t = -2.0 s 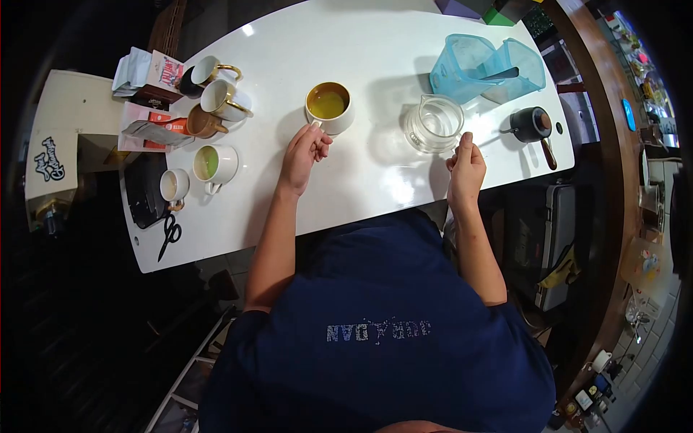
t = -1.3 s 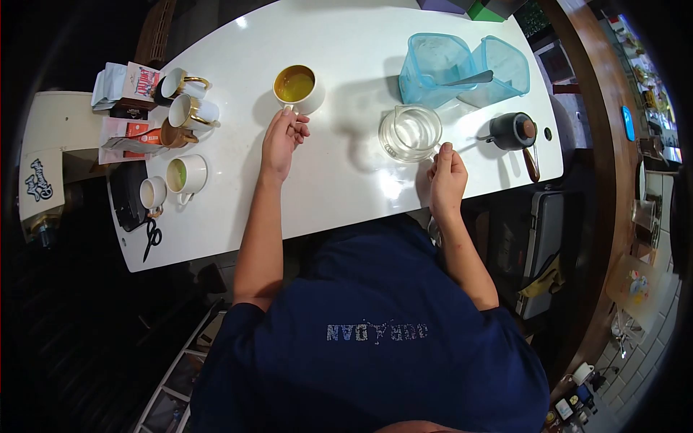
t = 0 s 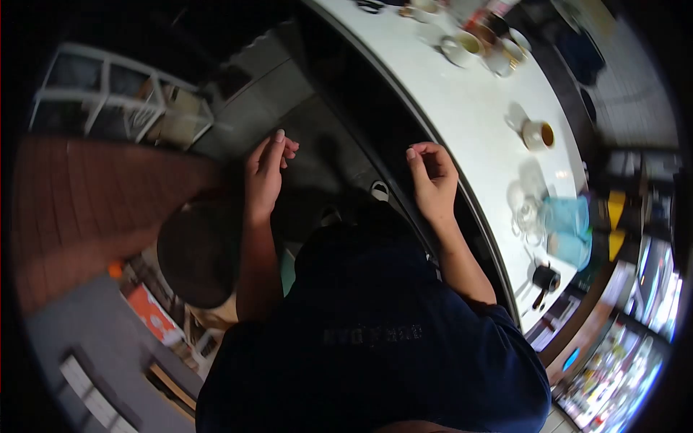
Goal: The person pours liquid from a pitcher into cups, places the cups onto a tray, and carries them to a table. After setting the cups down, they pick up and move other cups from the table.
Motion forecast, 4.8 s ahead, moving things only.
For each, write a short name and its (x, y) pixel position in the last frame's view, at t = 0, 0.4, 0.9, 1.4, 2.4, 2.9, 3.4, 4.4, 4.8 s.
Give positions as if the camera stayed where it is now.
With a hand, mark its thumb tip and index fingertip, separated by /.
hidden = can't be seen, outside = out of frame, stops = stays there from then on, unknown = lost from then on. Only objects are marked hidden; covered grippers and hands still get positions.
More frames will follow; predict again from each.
round dark brown serving tray: (204, 251) (204, 251) (204, 251) (204, 251) (193, 259) (187, 231) (233, 199) (441, 128) (445, 145)
left hand: (279, 129)/(295, 144) (194, 220)/(208, 221) (195, 289)/(205, 283) (188, 337)/(193, 331) (199, 345)/(204, 339) (177, 310)/(179, 311) (172, 249)/(188, 228) (411, 75)/(405, 78) (430, 80)/(421, 88)
right hand: (410, 149)/(413, 148) (288, 145)/(291, 141) (243, 172)/(244, 170) (196, 232)/(193, 216) (190, 228)/(189, 225) (185, 163)/(184, 166) (306, 157)/(296, 147) (488, 188)/(487, 185) (479, 205)/(485, 206)

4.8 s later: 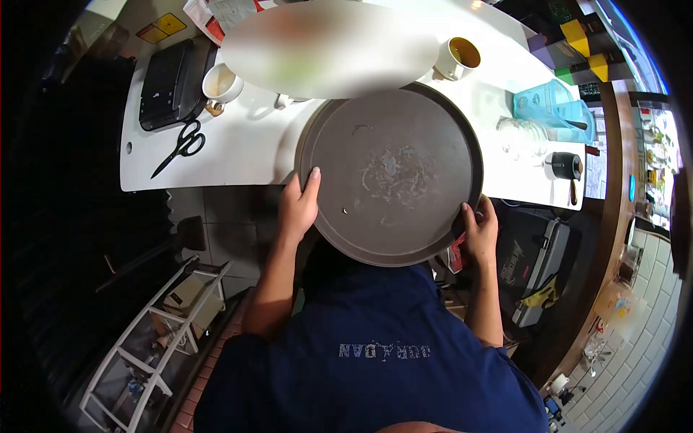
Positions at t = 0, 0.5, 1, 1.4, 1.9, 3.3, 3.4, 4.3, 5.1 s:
white mug with amber interior: (458, 58) (458, 58) (458, 58) (458, 58) (461, 51) (437, 99) stops
white mug of green drink: (298, 74) (298, 74) (298, 74) (298, 74) (298, 74) (298, 74) (298, 73) (378, 140) (368, 126)
round dark brown serving tray: (390, 173) (397, 156) (401, 147) stops
left hand: (316, 166)/(318, 171) (327, 147)/(309, 162) (333, 144)/(311, 166) (330, 145)/(311, 167) (330, 145)/(311, 167) (284, 97)/(286, 98) (282, 94)/(288, 98) (375, 171)/(384, 176) (378, 159)/(385, 160)
right hand: (466, 203)/(472, 191) (471, 184)/(479, 174) (475, 174)/(484, 163) (469, 98)/(470, 94) (466, 61)/(452, 68) (318, 69)/(321, 54) (313, 65)/(315, 62) (420, 134)/(404, 112) (404, 119)/(390, 101)

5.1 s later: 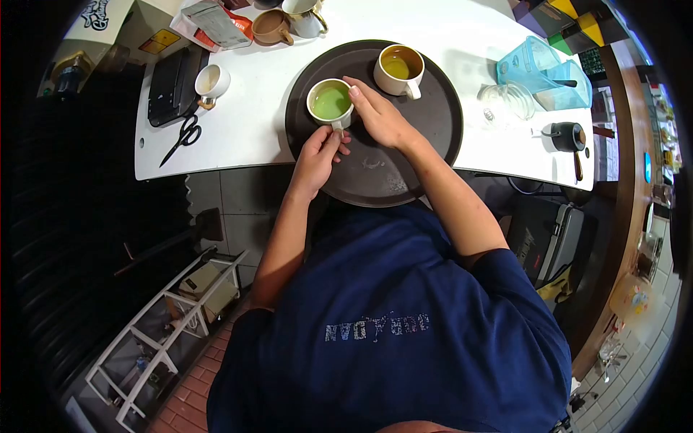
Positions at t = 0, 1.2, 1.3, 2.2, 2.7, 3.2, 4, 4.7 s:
white mug with amber interior: (398, 69) (398, 69) (398, 69) (285, 136) (166, 226) (111, 219) (85, 182) (81, 122)
white mug of green drink: (331, 103) (327, 106) (327, 106) (233, 176) (167, 252) (126, 252) (89, 201) (80, 133)
round dark brown serving tray: (374, 123) (372, 124) (372, 124) (280, 187) (197, 251) (143, 240) (101, 203) (90, 144)
left hand: (338, 130)/(348, 132) (306, 158)/(299, 164) (304, 154)/(300, 160) (212, 233)/(212, 234) (168, 299)/(175, 297) (127, 286)/(130, 279) (81, 224)/(86, 219) (67, 150)/(72, 145)
right hand: (353, 89)/(348, 77) (437, 84)/(446, 71) (436, 81)/(444, 71) (341, 133)/(346, 124) (197, 207)/(195, 195) (128, 196)/(129, 185) (96, 174)/(99, 163) (91, 126)/(98, 115)

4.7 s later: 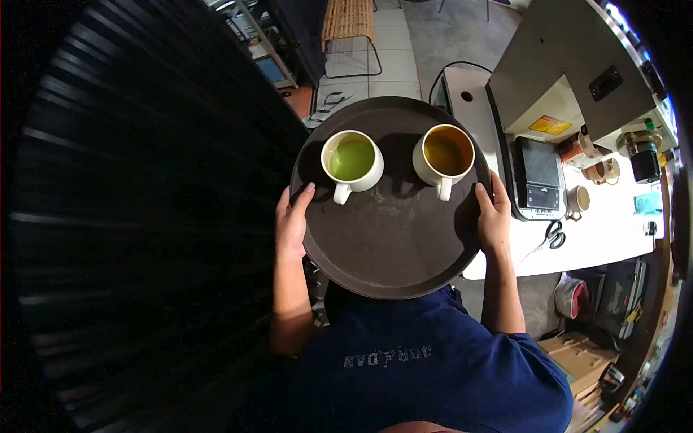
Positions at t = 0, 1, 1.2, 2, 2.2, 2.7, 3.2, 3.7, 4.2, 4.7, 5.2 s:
white mug with amber interior: (444, 156) (457, 97) (458, 83) (448, 25) (449, 14) (462, 5) (508, 10) (544, 20) (570, 23) (599, 49) (606, 52)
white mug of green drink: (352, 161) (395, 59) (401, 45) (407, 2) outside outside outside (520, 2) (550, 7) (576, 26) (584, 29)
round dark brown serving tray: (390, 197) (403, 93) (407, 76) (407, 18) (410, 8) outside outside (518, 9) (549, 12) (583, 30) (591, 38)
left hand: (311, 184)/(313, 176) (359, 49)/(364, 52) (369, 35)/(374, 39) outside outside outside outside outside outside/(543, 2) (565, 11)/(571, 19) (575, 15)/(579, 21)
right hand: (481, 183)/(483, 169) (473, 127)/(478, 124) (475, 110)/(478, 110) (460, 42)/(464, 43) (460, 26)/(465, 29) (467, 17)/(472, 21) (515, 20)/(519, 25) (551, 33)/(552, 38) (576, 33)/(578, 38) (605, 49)/(609, 56) (613, 49)/(619, 52)

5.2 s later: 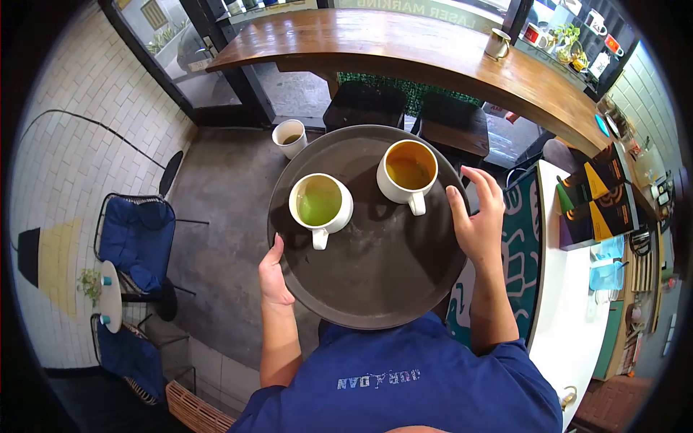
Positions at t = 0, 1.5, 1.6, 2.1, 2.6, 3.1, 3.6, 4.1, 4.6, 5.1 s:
white mug with amber interior: (407, 171) (377, 71) (378, 70) (385, 43) (407, 13) (395, 15) (386, 17) stops
white mug of green drink: (321, 204) (310, 124) (310, 125) (307, 121) (297, 129) (293, 139) (292, 141) (294, 133) (312, 117) (331, 122)
round dark brown serving tray: (368, 226) (357, 126) (358, 127) (354, 123) (347, 126) (343, 129) (342, 129) (341, 127) (342, 127) (338, 141)
left hand: (278, 232)/(298, 222) (283, 140)/(302, 131) (283, 141)/(301, 131) (281, 137)/(297, 128) (275, 148)/(289, 137) (276, 158)/(290, 148) (276, 162)/(289, 150) (273, 156)/(287, 143) (281, 144)/(299, 135) (274, 145)/(294, 141)
right hand: (454, 188)/(470, 166) (393, 80)/(387, 91) (394, 78)/(388, 89) (408, 47)/(403, 60) (419, 15)/(414, 20) (403, 14)/(399, 19) (394, 16)/(392, 20) (378, 22)/(380, 27) (320, 119)/(315, 128) (342, 122)/(334, 136)

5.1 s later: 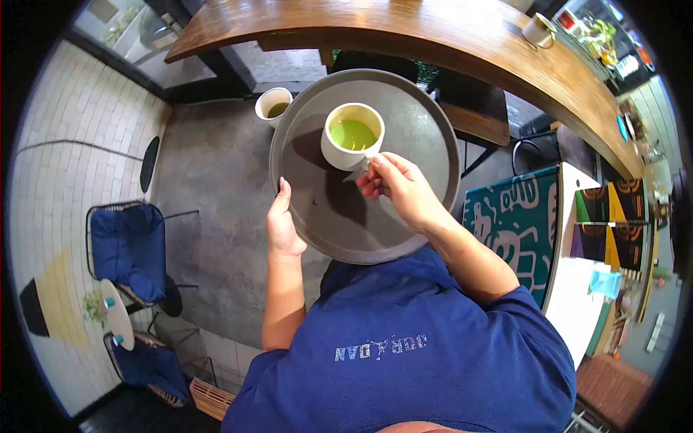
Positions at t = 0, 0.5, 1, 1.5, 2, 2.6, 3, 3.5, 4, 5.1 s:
white mug of green drink: (352, 136) (549, 119) (598, 92) (601, 92) (599, 93) (597, 92) (588, 96) (574, 102) (574, 102) hidden
round dark brown serving tray: (365, 167) (407, 168) (470, 130) (485, 120) (492, 115) (492, 116) (479, 117) (456, 138) (435, 145) (297, 180)
left hand: (283, 177)/(307, 166) (327, 155)/(342, 148) (396, 117)/(402, 108) (422, 98)/(420, 89) (433, 92)/(428, 81) (440, 105)/(431, 92) (422, 138)/(418, 120) (425, 208)/(413, 186) (421, 221)/(404, 204) (336, 281)/(314, 277)
right hand: (377, 154)/(365, 170) (573, 144)/(560, 145) (608, 103)/(602, 104) (607, 97)/(601, 97) (604, 96)/(600, 97) (602, 95)/(597, 97) (608, 82)/(603, 82) (494, 111)/(484, 108) (463, 104)/(460, 114) (295, 102)/(297, 117)

